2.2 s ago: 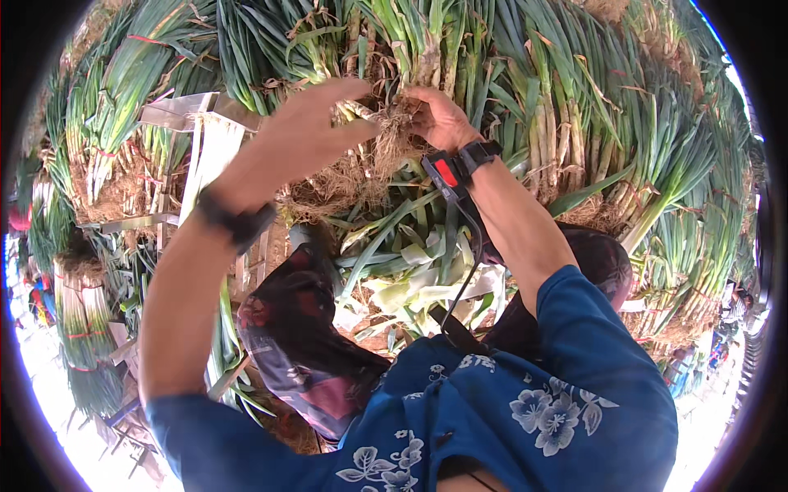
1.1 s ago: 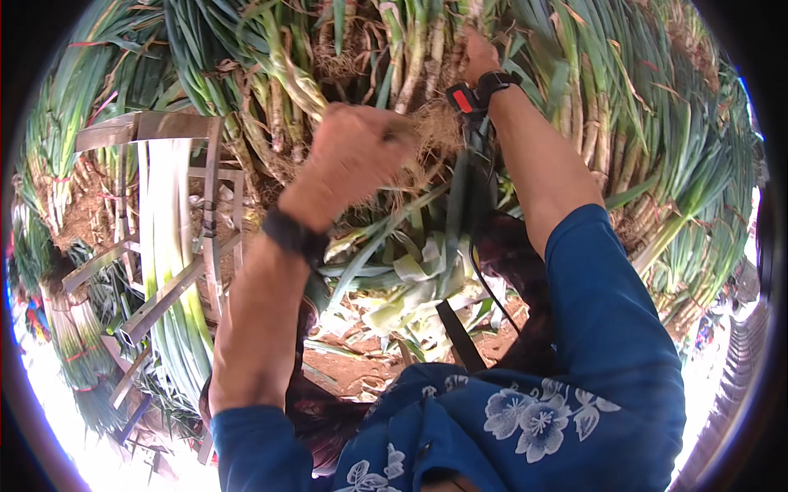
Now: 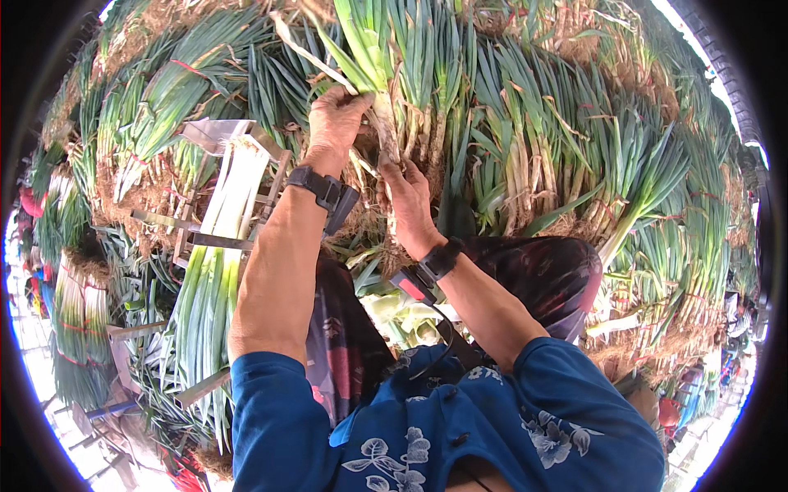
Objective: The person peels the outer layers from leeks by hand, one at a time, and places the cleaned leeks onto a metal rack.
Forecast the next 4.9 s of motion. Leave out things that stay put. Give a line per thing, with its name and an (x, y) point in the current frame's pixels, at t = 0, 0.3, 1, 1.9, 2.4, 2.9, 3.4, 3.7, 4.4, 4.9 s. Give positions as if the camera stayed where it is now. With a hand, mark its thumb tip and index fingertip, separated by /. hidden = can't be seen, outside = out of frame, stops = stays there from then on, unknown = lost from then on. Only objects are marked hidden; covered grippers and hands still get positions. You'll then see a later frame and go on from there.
large leek with long white stalk: (380, 98) (375, 117) (388, 123) (275, 157) (232, 181) (189, 236) (225, 190) (222, 232) (235, 205) (230, 188)
dry strip of leek skin: hidden hidden hidden (389, 155) (526, 176) (538, 203) hidden hidden hidden hidden
left hand: (372, 94)/(369, 92) (353, 122)/(355, 113) (355, 150)/(353, 154) (236, 137)/(245, 130) (183, 180)/(183, 170) (153, 230)/(156, 219) (173, 193)/(174, 183) (184, 223)/(190, 213) (202, 180)/(212, 180) (197, 171)/(199, 167)
right hand: (384, 159)/(384, 166) (402, 139)/(376, 157) (431, 199)/(422, 203) (387, 150)/(379, 156) (562, 166)/(555, 162) (569, 189)/(568, 181) (372, 199)/(361, 199) (381, 253)/(355, 269) (351, 285)/(350, 278) (610, 226)/(602, 224)

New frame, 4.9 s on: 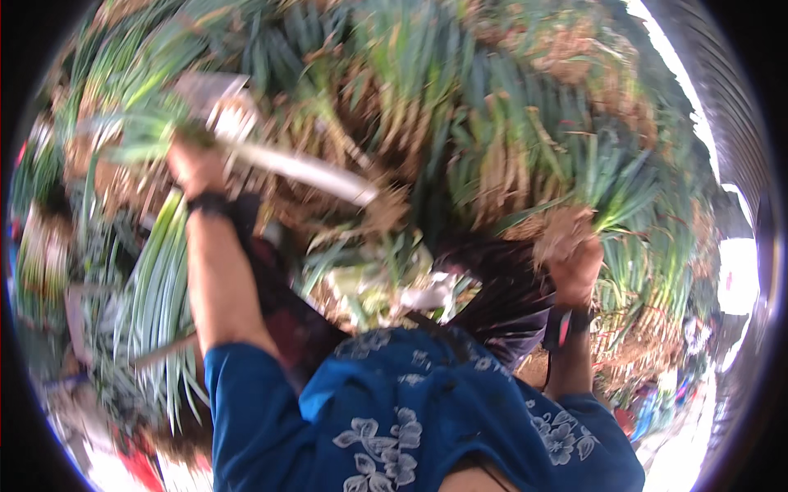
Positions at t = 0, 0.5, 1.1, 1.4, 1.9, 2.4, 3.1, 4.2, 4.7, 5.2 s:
large leek with long white stalk: (222, 144) (311, 139) (348, 154) (376, 126) (424, 92) (383, 95) (365, 153) (331, 154) (319, 153) (268, 160)
green leek leaf: hidden hidden hidden hidden hidden hidden hidden hidden (371, 135) (396, 189)
left hand: (194, 121)/(196, 118) (301, 137)/(309, 111) (331, 147)/(335, 139) (355, 118)/(364, 119) (411, 194)/(421, 184) (339, 111)/(350, 108) (364, 119)/(364, 113) (306, 109)/(327, 106) (323, 122)/(321, 108) (238, 116)/(250, 114)
right hand: (581, 221)/(574, 219) (366, 224)/(369, 205) (386, 250)/(376, 246) (401, 244)/(390, 244) (461, 219)/(434, 197) (427, 217)/(412, 223) (374, 149)/(367, 143) (352, 174)/(340, 170) (361, 168)/(356, 167) (432, 229)/(439, 224)

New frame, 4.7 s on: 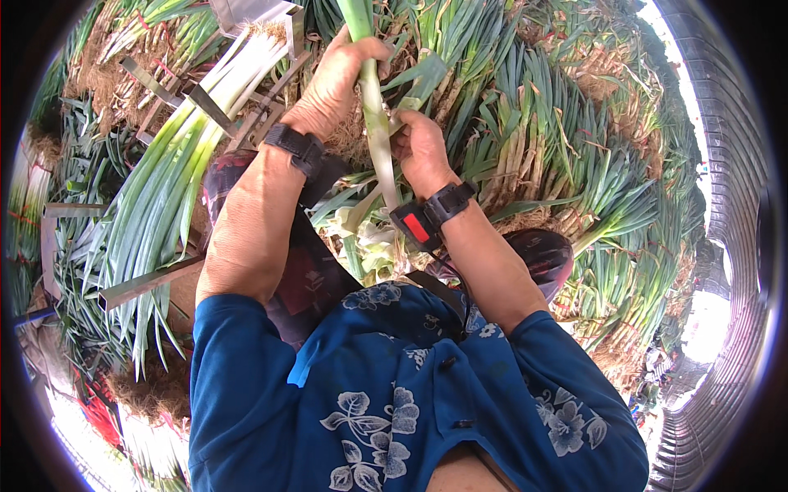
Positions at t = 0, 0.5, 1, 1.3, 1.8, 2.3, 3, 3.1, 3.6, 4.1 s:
large leek with long white stalk: (369, 80) (305, 77) (345, 82) (346, 90) (345, 94) (324, 88) (245, 75) (216, 74) (226, 81) (221, 67)
green leek leaf: (419, 80) (415, 144) hidden hidden hidden hidden hidden hidden hidden hidden
white strip of leek skin: hidden hidden hidden hidden (370, 139) (413, 123) (500, 157) (540, 187) hidden hidden
left hand: (387, 48)/(383, 36) (286, 22)/(298, 24) (344, 36)/(339, 34) (349, 39)/(351, 43) (342, 39)/(352, 42) (284, 24)/(297, 26) (162, 60)/(176, 54) (134, 73)/(152, 68) (149, 79)/(166, 74) (166, 53)/(195, 37)
right hand: (400, 110)/(394, 109) (444, 191)/(451, 189) (371, 135)/(365, 126) (373, 145)/(366, 127) (366, 158)/(372, 147) (413, 129)/(404, 128) (538, 154)/(542, 159) (565, 177)/(569, 182) (417, 118)/(388, 109) (472, 153)/(479, 133)

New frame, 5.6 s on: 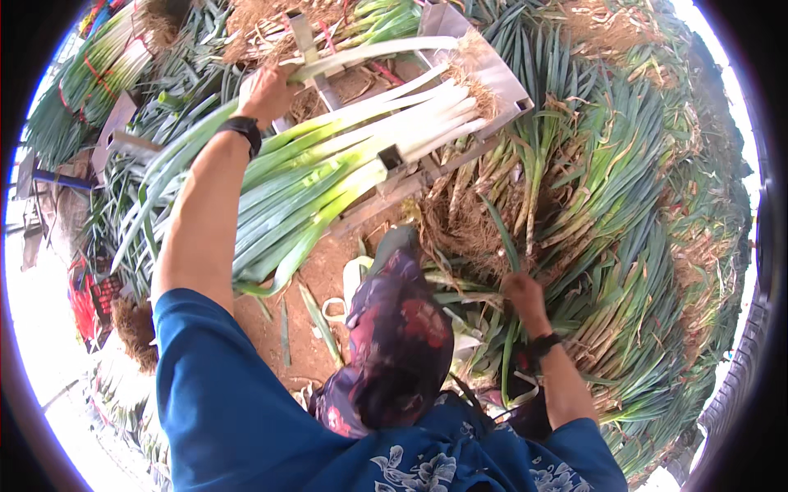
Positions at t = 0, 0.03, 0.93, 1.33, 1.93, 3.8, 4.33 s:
large leek with long white stalk: (302, 71) (307, 78) (325, 105) (332, 115) (318, 120) (349, 100) (349, 100)
left hand: (304, 88)/(303, 75) (307, 90)/(306, 79) (327, 109)/(317, 110) (329, 119)/(320, 119) (317, 125)/(317, 114) (302, 129)/(300, 105) (288, 113)/(285, 101)
right hand: (512, 283)/(511, 278) (498, 288)/(496, 281) (395, 101)/(396, 88) (398, 116)/(401, 97) (406, 104)/(404, 85) (510, 278)/(506, 271) (508, 221)/(516, 217)

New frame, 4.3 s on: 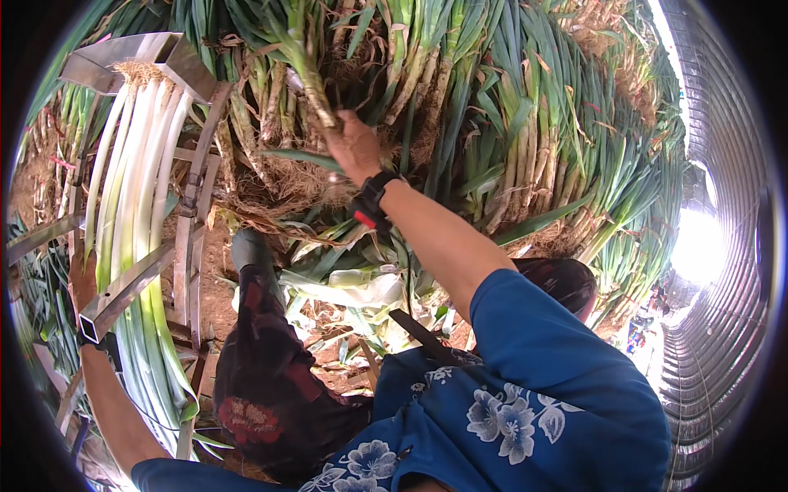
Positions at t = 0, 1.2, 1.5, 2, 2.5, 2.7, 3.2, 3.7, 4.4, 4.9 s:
thick leek with dirty stalk: (441, 68) (441, 68) (441, 68) (451, 55) (494, 30) (443, 76) (484, 161) (465, 176) (422, 132) (399, 148)
left hand: (89, 253)/(82, 243) (62, 340)/(56, 327) (56, 379)/(45, 358) (76, 441)/(80, 433) unknown
right hand: (326, 132)/(336, 117) (493, 102)/(486, 96) (426, 114)/(423, 113) (421, 95)/(414, 100) (533, 97)/(518, 84) (467, 119)/(452, 118) (471, 279)/(469, 274) (466, 345)/(466, 322) (433, 199)/(429, 204) (453, 309)/(452, 293)

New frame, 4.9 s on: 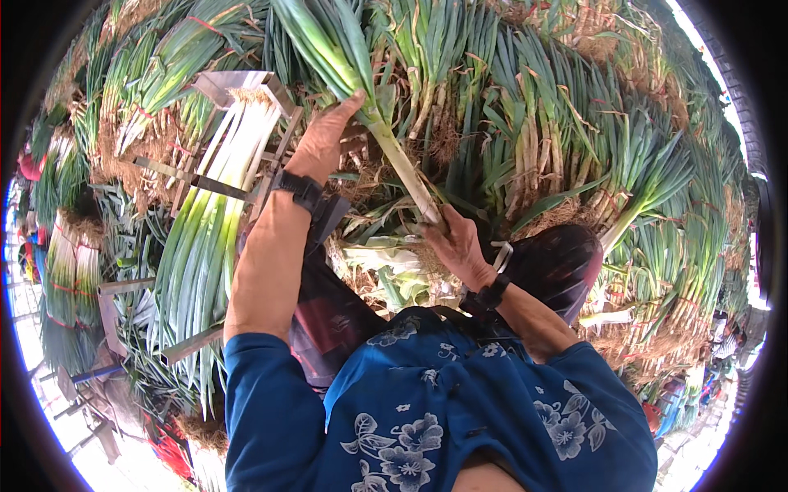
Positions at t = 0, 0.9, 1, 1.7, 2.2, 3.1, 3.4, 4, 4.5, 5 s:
thick leek with dirty stalk: (372, 117) (354, 114) (354, 122) (365, 145) (360, 154) (234, 127) (318, 126) (351, 133) (341, 158) (295, 131)
green outer leek leaf: hidden hidden hidden (409, 148) (400, 148) (557, 195) hidden hidden hidden hidden
left hand: (368, 101)/(364, 107) (351, 125)/(351, 117) (342, 136)/(339, 125) (350, 122)/(354, 122) (365, 131)/(366, 113) (214, 113)/(213, 108) (315, 106)/(316, 98) (357, 123)/(354, 112) (400, 189)/(408, 194) (256, 91)/(311, 91)
right hand: (427, 227)/(432, 222) (357, 161)/(366, 161) (349, 165)/(359, 163) (382, 190)/(380, 186) (377, 165)/(372, 162) (563, 201)/(560, 198) (400, 203)/(404, 193) (390, 226)/(389, 230) (404, 236)/(389, 252) (356, 202)/(351, 209)

